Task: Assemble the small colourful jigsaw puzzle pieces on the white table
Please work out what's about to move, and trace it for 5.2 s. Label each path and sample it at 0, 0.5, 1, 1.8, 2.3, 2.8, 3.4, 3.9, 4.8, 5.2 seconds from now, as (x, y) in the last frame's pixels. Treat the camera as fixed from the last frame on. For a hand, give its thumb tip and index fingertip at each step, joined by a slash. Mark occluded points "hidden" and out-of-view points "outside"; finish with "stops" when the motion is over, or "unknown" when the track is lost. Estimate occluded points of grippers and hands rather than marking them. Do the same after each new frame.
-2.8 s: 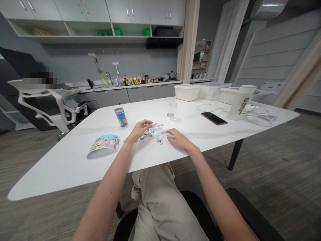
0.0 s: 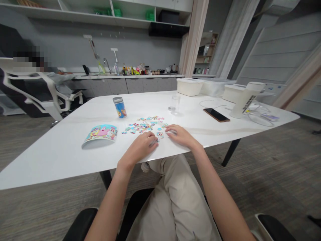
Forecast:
small jigsaw piece: hidden hidden hidden hidden hidden (146, 121) (149, 120) (156, 131) (157, 132) (156, 135)
left hand: (157, 144)/(159, 143) (157, 144)/(160, 143) (157, 145)/(160, 145) (149, 138)/(151, 136) (144, 122)/(147, 123) (145, 124)/(147, 122) (150, 124)/(148, 118) (157, 133)/(157, 126) (158, 136)/(158, 130) (158, 138)/(157, 134)

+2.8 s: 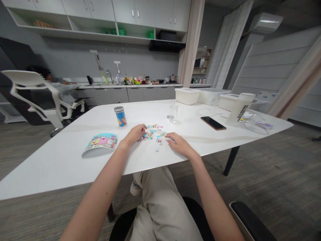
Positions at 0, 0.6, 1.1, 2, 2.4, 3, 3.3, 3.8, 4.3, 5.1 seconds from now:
small jigsaw piece: (145, 129) (148, 128) (155, 139) (156, 140) (155, 143) (157, 142) (158, 142) (158, 142) (155, 142) (153, 138)
left hand: (144, 132)/(147, 130) (150, 132)/(147, 127) (156, 141)/(156, 134) (157, 144)/(157, 138) (156, 146)/(156, 142) (155, 145)/(158, 142) (156, 143)/(158, 144) (156, 144)/(158, 143) (156, 144)/(156, 141) (151, 138)/(153, 138)
right hand: (168, 140)/(164, 138) (168, 141)/(164, 138) (168, 140)/(165, 138) (165, 145)/(160, 143) (165, 145)/(159, 144) (165, 146)/(159, 144) (165, 145)/(159, 144) (165, 146)/(160, 144) (166, 146)/(160, 144) (161, 154)/(157, 153)

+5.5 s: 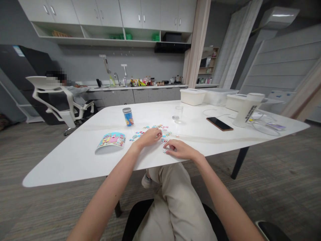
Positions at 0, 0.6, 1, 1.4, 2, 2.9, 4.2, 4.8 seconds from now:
left hand: (161, 136)/(162, 138) (162, 138)/(162, 137) (160, 137)/(160, 137) (156, 135)/(158, 136) (158, 139)/(159, 138) (161, 150)/(159, 149) (164, 148)/(163, 147) (162, 144)/(162, 139)
right hand: (167, 153)/(165, 150) (166, 154)/(165, 152) (166, 153)/(167, 152) (167, 151)/(166, 150) (168, 147)/(164, 149) (169, 146)/(163, 145) stops

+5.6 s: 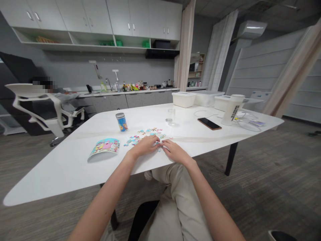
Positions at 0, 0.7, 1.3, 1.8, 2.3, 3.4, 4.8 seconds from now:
left hand: (158, 144)/(160, 143) (153, 140)/(156, 141) (137, 137)/(140, 135) (138, 137)/(140, 136) (143, 138)/(146, 137) (145, 139)/(149, 138) (128, 140)/(132, 139)
right hand: (164, 148)/(159, 146) (175, 143)/(169, 139) (171, 144)/(167, 141) (168, 144)/(166, 142) (169, 145)/(164, 143) (171, 146)/(166, 145) (167, 146)/(164, 147)

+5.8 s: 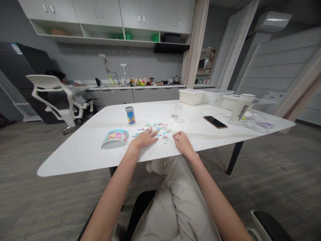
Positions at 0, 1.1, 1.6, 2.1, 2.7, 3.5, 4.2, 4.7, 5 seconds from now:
curled cartoon puzzle reference picture: (116, 137) (116, 137) (116, 137) (116, 137) (116, 137) (116, 137) (118, 141) (133, 124) (160, 114)
left hand: (157, 138)/(157, 132) (149, 132)/(142, 128) unknown
right hand: (175, 138)/(172, 137) (168, 124)/(166, 127) (160, 126)/(160, 124) (156, 128)/(156, 127) (160, 128)/(158, 128) (162, 128)/(157, 129) (159, 127)/(155, 127) (154, 123)/(151, 124) (158, 115)/(154, 117)

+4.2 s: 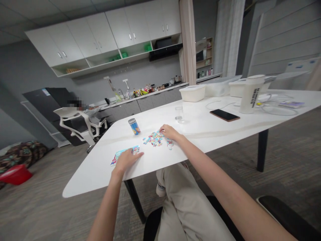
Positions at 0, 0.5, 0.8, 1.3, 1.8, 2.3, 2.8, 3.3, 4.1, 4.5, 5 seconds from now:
curled cartoon puzzle reference picture: (124, 155) (134, 136) (158, 121) (158, 128) (156, 130) (157, 129) (153, 128) (132, 145) (127, 153) (133, 147) hidden
left hand: (139, 152)/(133, 152) (134, 142)/(135, 137) (161, 130)/(161, 120) (153, 127)/(151, 126) (151, 129)/(147, 127) (150, 129)/(149, 126) (143, 130)/(145, 130) (125, 146)/(124, 145) (134, 151)/(135, 154) (138, 147)/(140, 149) unknown
right hand: (163, 132)/(159, 133) (157, 130)/(155, 132) (157, 122)/(154, 125) (160, 123)/(159, 124) (159, 124)/(162, 125) (161, 126)/(161, 124) (160, 124)/(162, 127) (162, 127)/(160, 128) (161, 129)/(160, 131) stops

